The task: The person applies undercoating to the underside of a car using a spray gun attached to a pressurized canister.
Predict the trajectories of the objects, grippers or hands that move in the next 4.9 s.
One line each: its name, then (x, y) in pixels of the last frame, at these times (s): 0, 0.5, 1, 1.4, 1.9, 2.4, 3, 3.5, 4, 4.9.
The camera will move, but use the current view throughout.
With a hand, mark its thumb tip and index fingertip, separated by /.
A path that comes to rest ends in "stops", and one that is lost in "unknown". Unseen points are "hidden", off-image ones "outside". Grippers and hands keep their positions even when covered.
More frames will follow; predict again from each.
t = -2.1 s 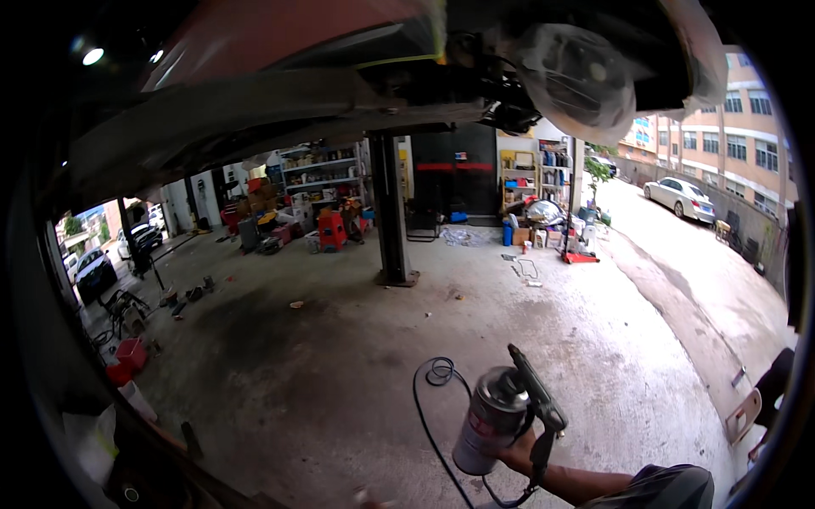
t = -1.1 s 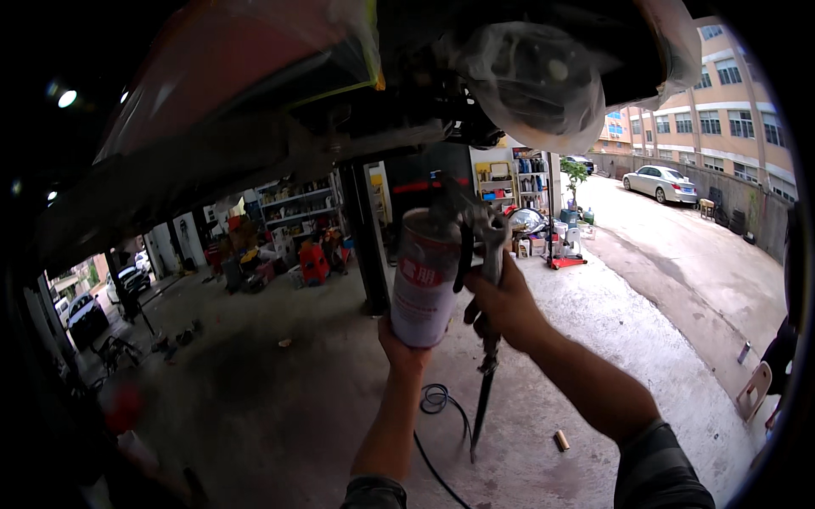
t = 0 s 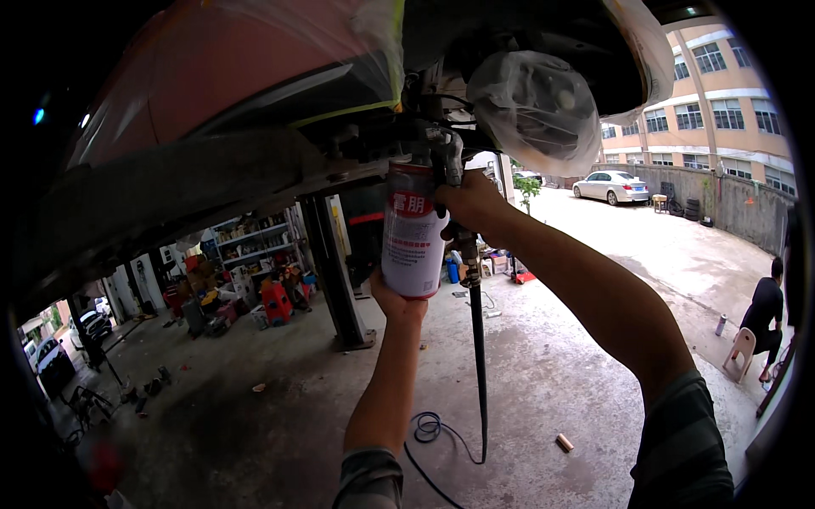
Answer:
spray gun with undercoating canister: (418, 214) (415, 208) (395, 213) (373, 211) (371, 209) (419, 227) (387, 334) (386, 380) (315, 282) (260, 261)
dark air hose: (481, 379) (488, 372) (486, 368) (490, 353) (493, 345) (469, 390) (414, 453) (317, 393) (259, 369) (232, 372)
left hand: (383, 263)/(396, 246) (376, 259)/(390, 240) (361, 265)/(375, 243) (344, 263)/(360, 240) (341, 265)/(355, 241) (376, 269)/(390, 251) (350, 370)/(362, 356) (360, 398)/(372, 391) (316, 293)/(332, 285) (259, 265)/(268, 257)
right hand: (431, 193)/(432, 204) (423, 187)/(427, 195) (410, 192)/(417, 204) (386, 184)/(399, 194) (393, 178)/(402, 190) (433, 211)/(438, 211) (416, 355)/(411, 340) (382, 392)/(381, 385) (285, 301)/(292, 296) (240, 268)/(247, 273)

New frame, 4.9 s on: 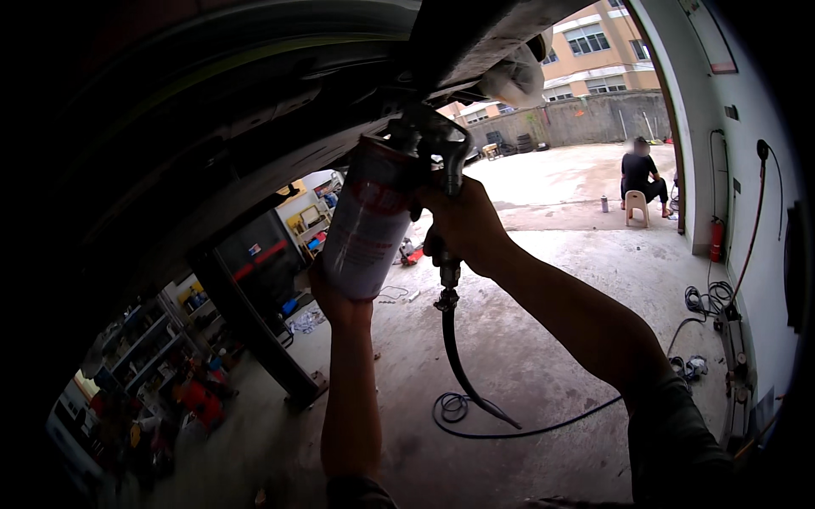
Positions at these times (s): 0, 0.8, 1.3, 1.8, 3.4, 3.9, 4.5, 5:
spray gun with undercoating canister: (379, 207) (337, 221) (268, 275) (241, 282) (176, 370) (226, 330) (162, 379) (272, 299)
dark air hose: (463, 382) (456, 385) (430, 431) (409, 434) (374, 508) (376, 471) (326, 497) (367, 487)
left hand: (318, 253)/(336, 230) (276, 285)/(288, 262) (232, 344)/(240, 314) (212, 360)/(218, 327) (181, 439)/(176, 406) (205, 395)/(206, 365) (158, 442)/(153, 414) (224, 377)/(227, 350)
right hand: (414, 192)/(413, 203) (376, 197)/(383, 217) (295, 271)/(301, 273) (259, 268)/(269, 273) (178, 368)/(191, 357) (244, 329)/(259, 333) (171, 385)/(188, 383) (290, 306)/(305, 319)

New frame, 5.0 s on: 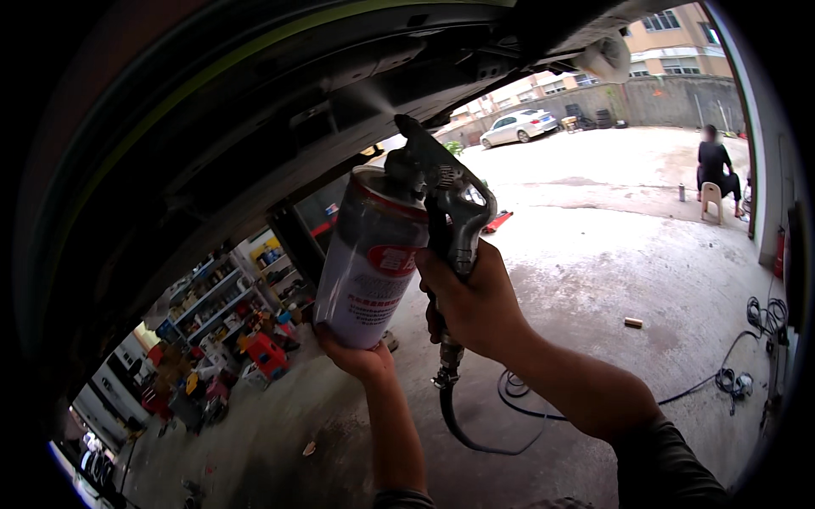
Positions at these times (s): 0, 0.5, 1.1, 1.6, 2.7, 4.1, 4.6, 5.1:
spray gun with undercoating canister: (382, 248) (423, 218) (434, 198) (474, 172) (494, 171) (471, 138) (458, 164) (450, 198)
dark air hose: (471, 444) (493, 408) (470, 382) (530, 328) (600, 253) (518, 315) (537, 321) (496, 359)
left hand: (315, 327)/(318, 300) (345, 288)/(351, 263) (366, 251)/(369, 233) (411, 217)/(410, 205) (430, 233)/(422, 216) (424, 194)/(436, 178) (404, 205)/(414, 186) (377, 255)/(378, 238)
right hand: (417, 252)/(429, 267) (461, 208)/(464, 231) (466, 188)/(466, 203) (512, 162)/(509, 171) (545, 167)/(537, 170) (482, 141)/(495, 135) (490, 167)/(491, 165) (515, 208)/(512, 216)

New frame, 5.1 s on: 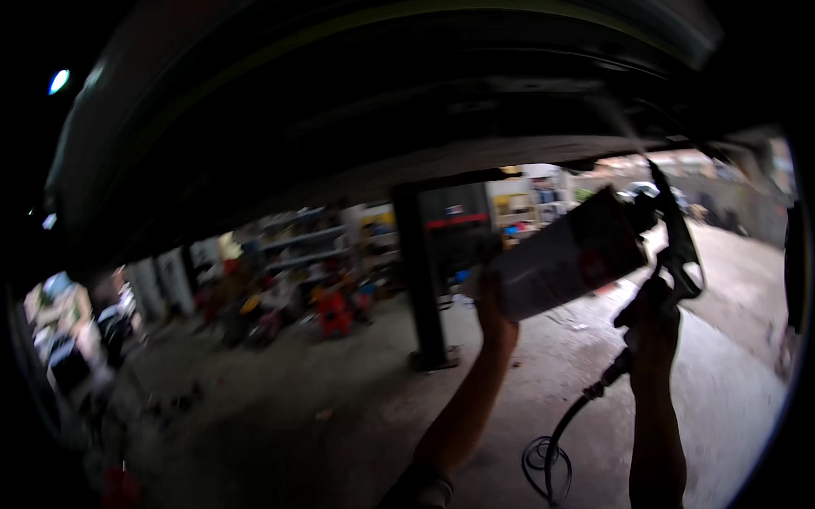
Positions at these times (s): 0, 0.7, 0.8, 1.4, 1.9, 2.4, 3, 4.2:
spray gun with undercoating canister: (586, 255) (340, 328) (300, 337) (204, 332) (186, 318) (200, 349) (165, 383) (107, 322)
dark air hose: (555, 440) outside outside (265, 484) (240, 439) (200, 440) (134, 441) (90, 401)
left hand: (489, 280)/(496, 264) (266, 397)/(268, 369) (245, 403)/(248, 376) (167, 369)/(174, 351) (164, 359)/(170, 342) (179, 384)/(184, 369) (166, 398)/(175, 387) (126, 347)/(136, 334)
right hand: (646, 294)/(639, 301) (395, 344)/(402, 353) (345, 348)/(357, 359) (212, 342)/(220, 353) (195, 326)/(199, 322) (192, 371)/(189, 364) (142, 400)/(147, 395) (84, 328)/(92, 329)

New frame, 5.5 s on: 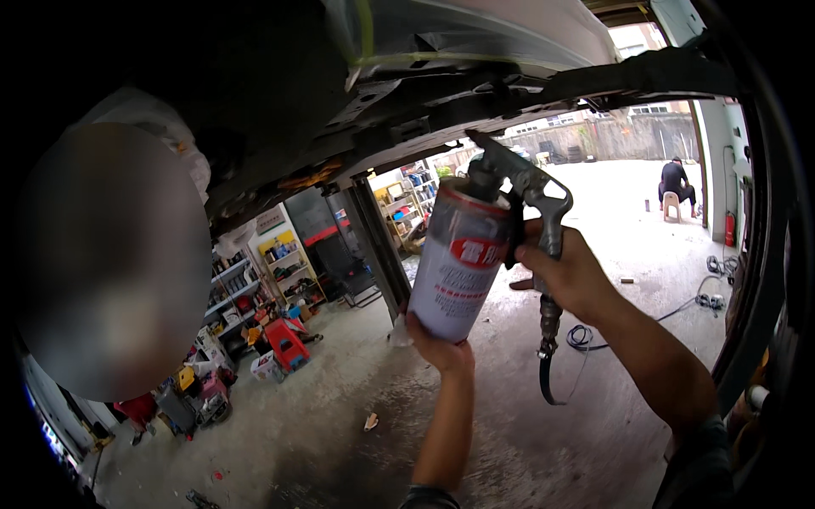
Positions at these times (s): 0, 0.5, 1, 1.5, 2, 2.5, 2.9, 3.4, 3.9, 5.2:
spray gun with undercoating canister: (469, 247) (508, 350) (584, 273) (626, 298) (603, 270) (601, 211) (606, 164) (593, 134) (604, 139) (615, 123)
dark air hose: (545, 384) (584, 425) (656, 261) (612, 266) (572, 264) (594, 200) (577, 192) (573, 171) (576, 164) (599, 164)
left hand: (405, 317)/(412, 295) (447, 391)/(460, 372) (538, 312)/(538, 301) (594, 324)/(602, 320) (576, 291)/(585, 289) (606, 217)/(612, 211) (605, 178)/(615, 175) (605, 149)/(612, 147) (623, 152)/(629, 149) (634, 129)/(635, 127)
right hand: (515, 250)/(508, 248) (555, 366)/(550, 361) (632, 273)/(626, 270) (645, 292)/(641, 288) (605, 270)/(603, 279) (596, 213)/(599, 214) (591, 170)/(599, 163) (579, 134)/(583, 133) (585, 142)/(588, 140) (601, 125)/(604, 126)

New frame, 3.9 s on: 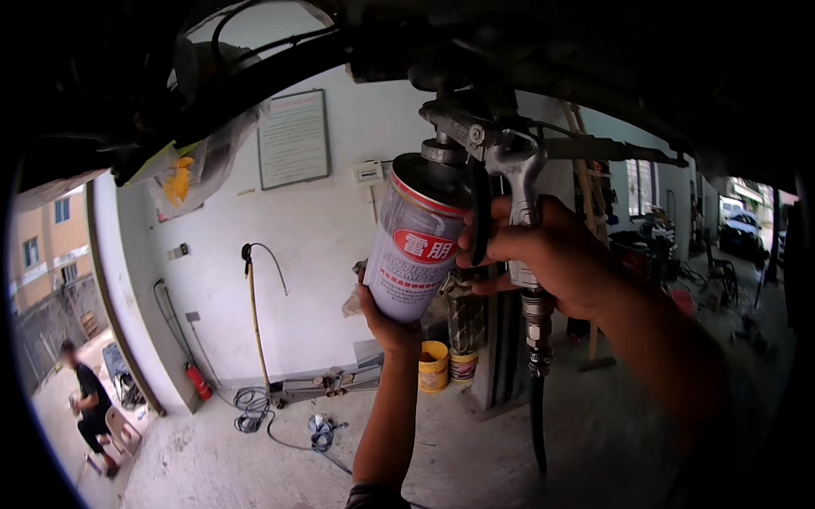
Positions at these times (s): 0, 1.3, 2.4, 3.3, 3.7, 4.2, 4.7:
spray gun with undercoating canister: (425, 229) (349, 176) (374, 186) (418, 170) (357, 177) (307, 160) (310, 169)
dark air hose: (537, 430) (317, 424) (343, 450) (396, 451) (413, 500) (291, 472) (275, 496)
left hand: (357, 288)/(377, 264) (308, 216)/(334, 202) (321, 225)/(353, 213) (341, 218)/(359, 205) (301, 255)/(336, 229) (284, 215)/(328, 196) (295, 214)/(341, 192)
right hand: (482, 247)/(464, 232) (330, 172)/(338, 180) (368, 151)/(369, 188) (429, 143)/(432, 149) (348, 164)/(368, 188) (265, 108)/(303, 128) (234, 130)/(280, 151)

